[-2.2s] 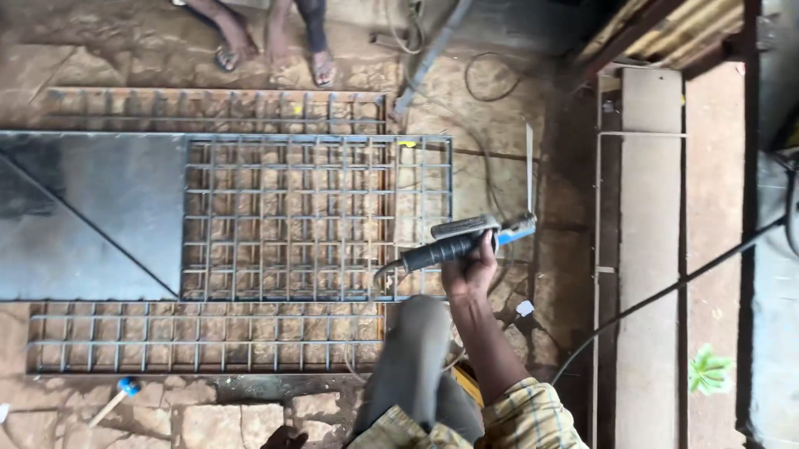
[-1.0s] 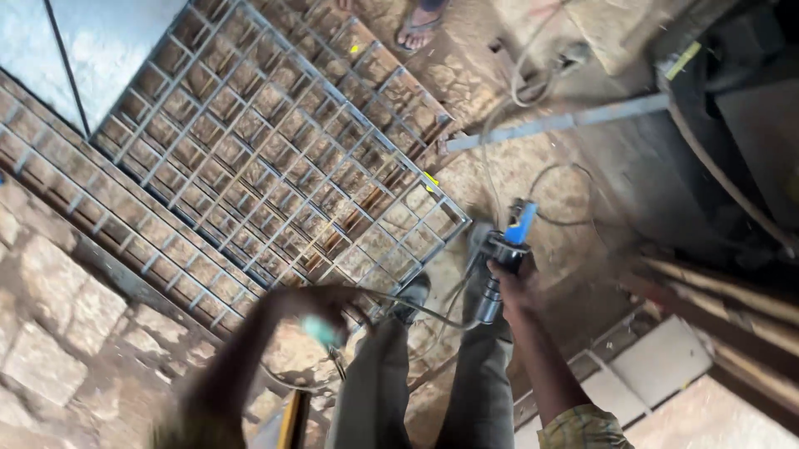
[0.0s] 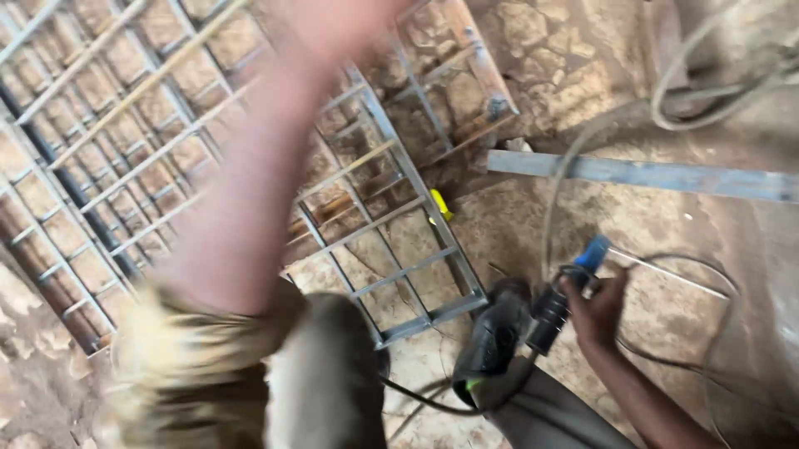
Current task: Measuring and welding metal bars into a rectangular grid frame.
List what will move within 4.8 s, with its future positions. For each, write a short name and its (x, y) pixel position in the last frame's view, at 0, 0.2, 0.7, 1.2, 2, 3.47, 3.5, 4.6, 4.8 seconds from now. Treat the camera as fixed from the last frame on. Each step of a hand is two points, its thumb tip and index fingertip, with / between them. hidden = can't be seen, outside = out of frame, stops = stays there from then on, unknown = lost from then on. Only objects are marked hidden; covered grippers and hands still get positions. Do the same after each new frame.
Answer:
green and white tape measure: (408, 213) (454, 172) (425, 198) (416, 273) (409, 225) (445, 268) (446, 267) (546, 298) (578, 333)
grey welding cable: (418, 397) (176, 327) stops
right hand: (558, 280)/(600, 259) (538, 240)/(562, 189) (413, 198)/(423, 172) (407, 279)/(407, 253) (398, 223)/(402, 205) (437, 268)/(444, 251) (438, 268)/(444, 250) (533, 298)/(535, 278) (562, 326)/(567, 303)

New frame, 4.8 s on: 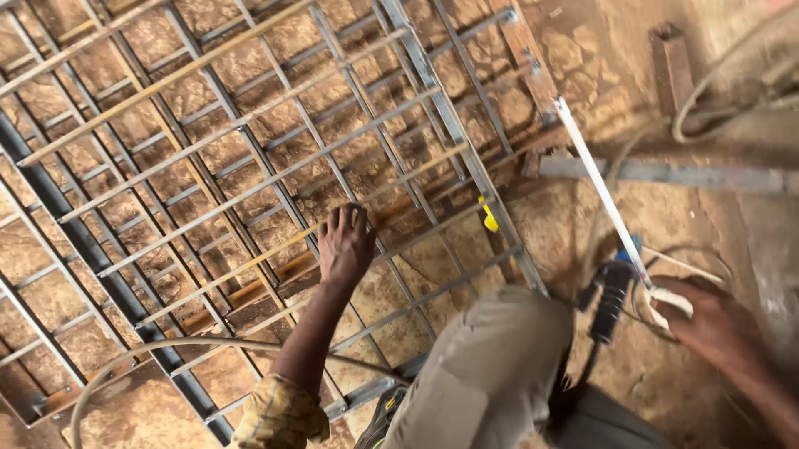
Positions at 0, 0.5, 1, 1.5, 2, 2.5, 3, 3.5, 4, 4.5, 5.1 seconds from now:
green and white tape measure: (669, 306) (575, 320) (534, 324) (532, 323) (567, 378) (554, 375) (567, 333) (480, 173) (446, 197) (447, 189) (454, 188)
left hand: (376, 229)/(364, 209) (383, 233)/(366, 206) (404, 268)/(398, 256) (392, 263)/(396, 263) (425, 288)/(414, 272) (421, 316)/(419, 304) (421, 313)/(422, 307) (422, 315)/(423, 312) (425, 315)/(425, 305) (419, 309)/(424, 307) (428, 323)/(420, 297)
right hand: (652, 302)/(652, 281) (562, 322)/(558, 299) (526, 324)/(524, 307) (525, 323)/(525, 304) (562, 379)/(558, 358) (547, 374)/(542, 356) (574, 341)/(557, 314) (523, 205)/(520, 207) (484, 223)/(489, 223) (491, 214)/(488, 216) (482, 219)/(479, 215)

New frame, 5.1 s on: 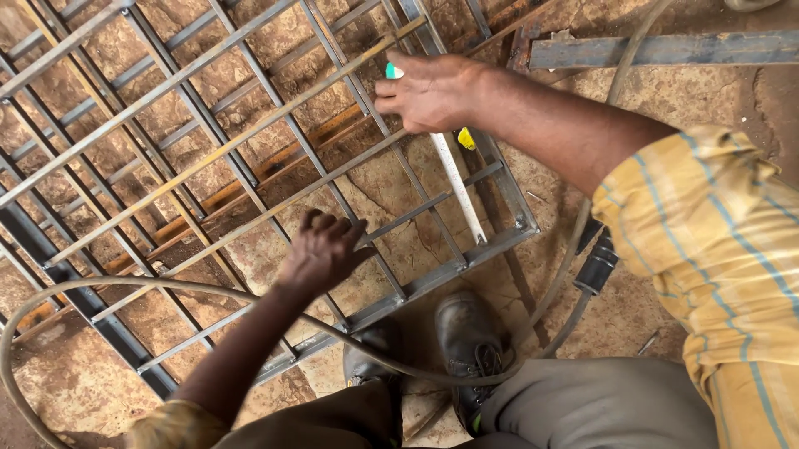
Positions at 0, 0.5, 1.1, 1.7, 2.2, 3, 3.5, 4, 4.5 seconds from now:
blue and black welding electrode holder: (601, 257) (601, 257) (621, 221) (641, 124) (479, 66) (450, 57) (462, 57) (458, 57) (531, 113)
green and white tape measure: (395, 71) (552, 125) (544, 194) stops
grey welding cable: (243, 296) (243, 296) (269, 299) (229, 335) (261, 327) (258, 332) (262, 331) stops
left hand: (371, 249)/(363, 219) (328, 172)/(316, 130) (264, 107)/(202, 43) (275, 127)/(194, 54) (276, 126)/(199, 60) (277, 127)/(210, 69) (279, 127)/(205, 63) (281, 128)/(205, 63) (275, 127)/(199, 57)
right hand: (433, 112)/(429, 107) (556, 139)/(537, 83) (605, 217)/(622, 212) (665, 137)/(643, 88) (495, 113)/(525, 77) (475, 102)/(504, 68) (481, 104)/(514, 69) (479, 103)/(509, 68) (536, 143)/(558, 117)

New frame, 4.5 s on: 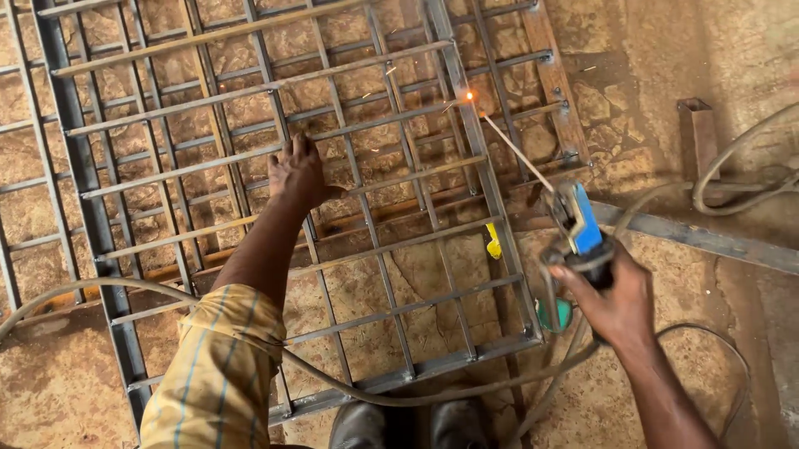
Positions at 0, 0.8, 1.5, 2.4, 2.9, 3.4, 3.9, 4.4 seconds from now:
blue and black welding electrode holder: (584, 247) (580, 276) (581, 276) (615, 364) (604, 363) (598, 359) stops
left hand: (348, 199)/(309, 134) (349, 200)/(315, 127) (348, 200)/(315, 130) (367, 232)/(362, 163) (370, 263)/(377, 178) stops
right hand: (563, 268)/(582, 253) (560, 302)/(581, 276) (559, 301)/(579, 276) (592, 391)/(611, 373) (580, 386)/(597, 371) (575, 384)/(596, 367) (575, 381)/(597, 355) (573, 379)/(595, 357)

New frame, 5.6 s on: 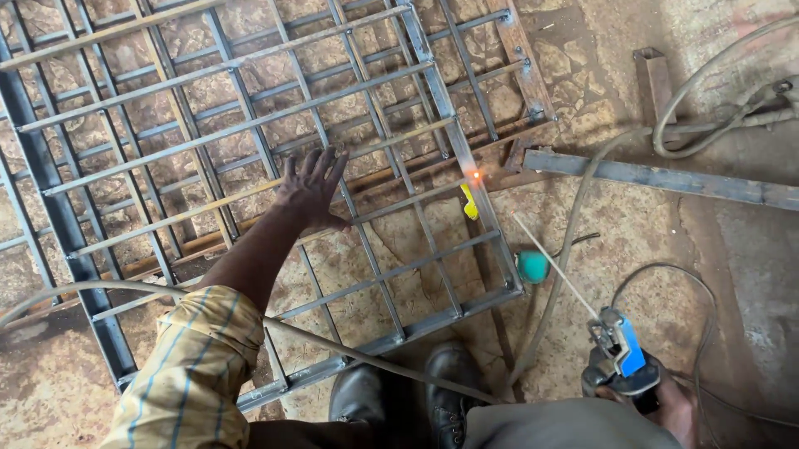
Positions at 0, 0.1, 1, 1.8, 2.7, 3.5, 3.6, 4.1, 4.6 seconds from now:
blue and black welding electrode holder: (627, 364) (623, 371) (608, 362) (621, 361) (596, 310) (596, 310) (596, 310) (596, 310) hidden
green and white tape measure: (532, 266) (532, 266) (532, 266) (532, 266) (532, 266) (532, 266) (532, 266) (530, 265) (571, 185)
grey welding cable: (306, 337) (308, 337) (307, 333) (308, 334) (71, 280) stops
left hand: (351, 234)/(344, 153) (351, 234)/(343, 153) (351, 235)/(342, 153) (351, 233)/(343, 150) (339, 220)/(327, 184) (200, 344)/(153, 318) (192, 320)/(141, 293) (212, 170)/(161, 129) (328, 91)/(337, 64)
right hand: (604, 388)/(627, 352) (610, 395)/(632, 359) (585, 389)/(610, 349) (604, 381)/(616, 356) (558, 304)/(574, 265) (540, 298)/(545, 246) (536, 296)/(542, 247) (524, 282)/(529, 241) (521, 246)/(522, 224)

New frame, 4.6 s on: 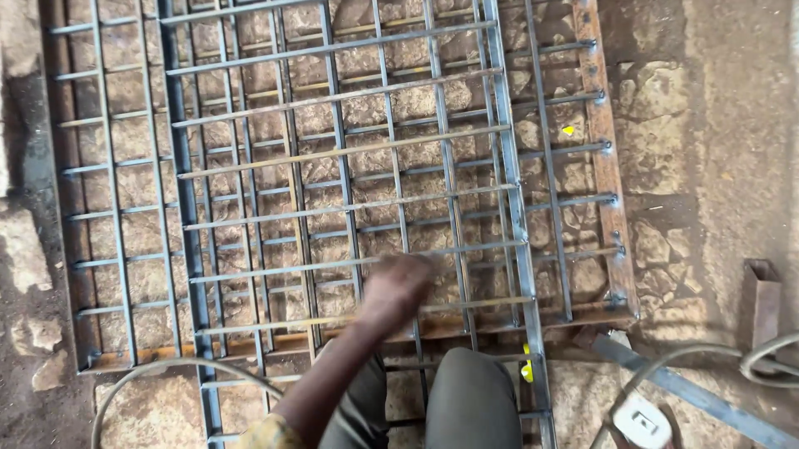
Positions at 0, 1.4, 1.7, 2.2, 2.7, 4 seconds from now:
green and white tape measure: (642, 422) (476, 270) (478, 273) (478, 274) (482, 280) (484, 229)
left hand: (425, 284)/(439, 263) (401, 142)/(394, 143) (400, 142)/(394, 144) (403, 143)/(395, 146) (403, 145)/(390, 121) (407, 153)/(391, 85)
right hand: (572, 443)/(580, 413) (472, 286)/(480, 271) (472, 289)/(481, 276) (473, 290)/(481, 276) (478, 293)/(486, 279) (481, 236)/(489, 222)

